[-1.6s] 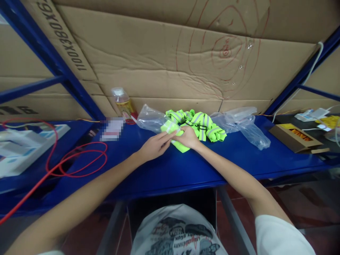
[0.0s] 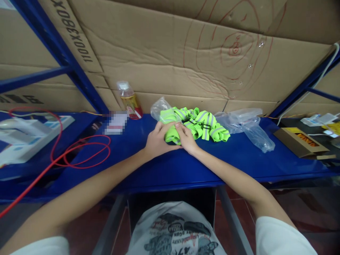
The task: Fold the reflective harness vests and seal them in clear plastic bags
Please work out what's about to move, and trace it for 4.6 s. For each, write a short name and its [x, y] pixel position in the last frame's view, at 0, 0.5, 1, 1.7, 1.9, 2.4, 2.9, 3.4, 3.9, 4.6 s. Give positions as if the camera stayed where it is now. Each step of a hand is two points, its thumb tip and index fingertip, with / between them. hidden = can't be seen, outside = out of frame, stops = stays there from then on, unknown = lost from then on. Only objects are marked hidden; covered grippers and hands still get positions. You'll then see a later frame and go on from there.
neon green reflective harness vest: [170, 127] [166, 128] [166, 127] [166, 129] [165, 128] [165, 129] [165, 128] [165, 126] [180, 145] [179, 147]
clear plastic bag: [163, 115] [166, 123] [165, 126] [165, 127] [164, 127] [164, 127] [163, 127] [164, 127] [180, 144] [179, 146]
left hand: [180, 145]/[175, 124] [167, 135]/[169, 121] [162, 135]/[171, 129] [166, 139]/[174, 130] [170, 139]/[174, 131] [169, 140]/[173, 131] [167, 137]/[167, 127] [156, 124]/[160, 115] [167, 126]/[168, 127] [170, 126]/[169, 130]
right hand: [175, 124]/[168, 126] [173, 130]/[166, 126] [168, 145]/[165, 142] [174, 136]/[170, 129] [175, 134]/[173, 132] [176, 135]/[174, 133] [177, 138]/[170, 134] [176, 123]/[178, 125] [187, 122]/[190, 128] [184, 124]/[189, 129]

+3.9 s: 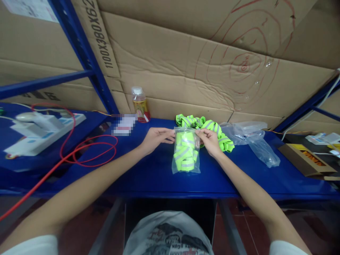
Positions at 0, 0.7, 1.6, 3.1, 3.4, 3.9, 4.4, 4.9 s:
neon green reflective harness vest: [185, 152] [184, 154] [184, 166] [180, 167] [178, 167] [175, 167] [177, 171] [178, 169]
clear plastic bag: [186, 151] [185, 153] [184, 166] [179, 166] [178, 167] [175, 166] [177, 170] [178, 168]
left hand: [176, 133]/[175, 133] [178, 133]/[176, 136] [183, 139]/[180, 143] [181, 139]/[176, 142] [182, 142]/[178, 144] [177, 141]/[169, 144] [177, 145]/[165, 150] [176, 145]/[166, 149]
right hand: [195, 130]/[197, 135] [192, 131]/[195, 137] [186, 138]/[184, 141] [183, 143]/[183, 144] [182, 144]/[182, 144] [186, 143]/[182, 144] [185, 145]/[185, 148] [185, 143]/[187, 147]

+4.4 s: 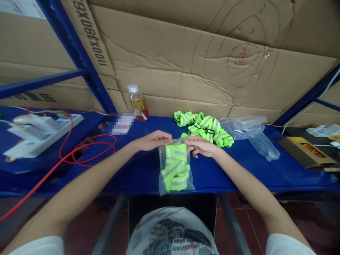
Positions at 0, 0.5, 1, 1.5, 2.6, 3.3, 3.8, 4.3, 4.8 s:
left hand: [175, 142]/[164, 147] [175, 142]/[165, 146] [177, 140]/[170, 142] [178, 141]/[176, 142] [178, 143]/[175, 144] [178, 147]/[174, 147] [179, 144]/[176, 145] stops

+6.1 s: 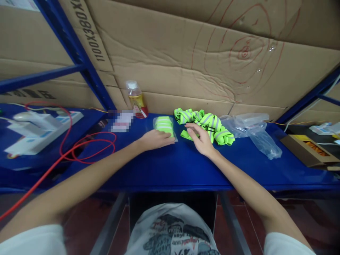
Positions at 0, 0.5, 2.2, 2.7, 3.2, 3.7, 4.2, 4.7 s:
neon green reflective harness vest: [165, 127] [165, 119] [162, 119] stops
clear plastic bag: [165, 128] [164, 121] [157, 121] stops
neon green reflective harness vest: [207, 126] [203, 126] [188, 132] [193, 132] [187, 132] [191, 115] [197, 120] [191, 124]
left hand: [174, 143]/[170, 143] [175, 138]/[173, 122] unknown
right hand: [187, 129]/[183, 127] [184, 136]/[181, 124] [197, 126]/[193, 123] [213, 110]/[204, 121] [180, 131]/[188, 97] [207, 55]/[197, 58] unknown

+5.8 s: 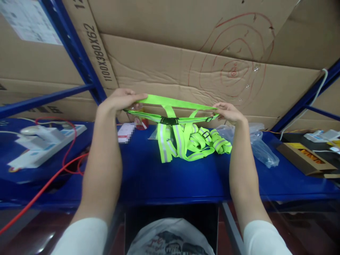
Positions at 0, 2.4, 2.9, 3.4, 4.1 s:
neon green reflective harness vest: [174, 126] [180, 113] [182, 94] [181, 110] [184, 127]
left hand: [149, 100]/[135, 100] [134, 80]/[109, 82] unknown

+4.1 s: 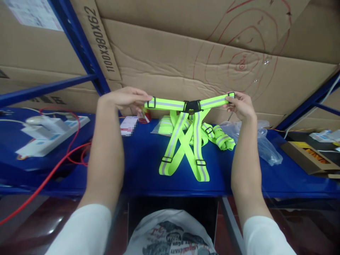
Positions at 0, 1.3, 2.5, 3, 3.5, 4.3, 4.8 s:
neon green reflective harness vest: [188, 122] [183, 111] [185, 109] [180, 132] [181, 136] stops
right hand: [222, 98]/[226, 95] [220, 84]/[225, 83] [221, 72]/[216, 75] [201, 90]/[204, 100] [197, 93]/[196, 102] [195, 99]/[195, 109] [184, 109]/[190, 115]

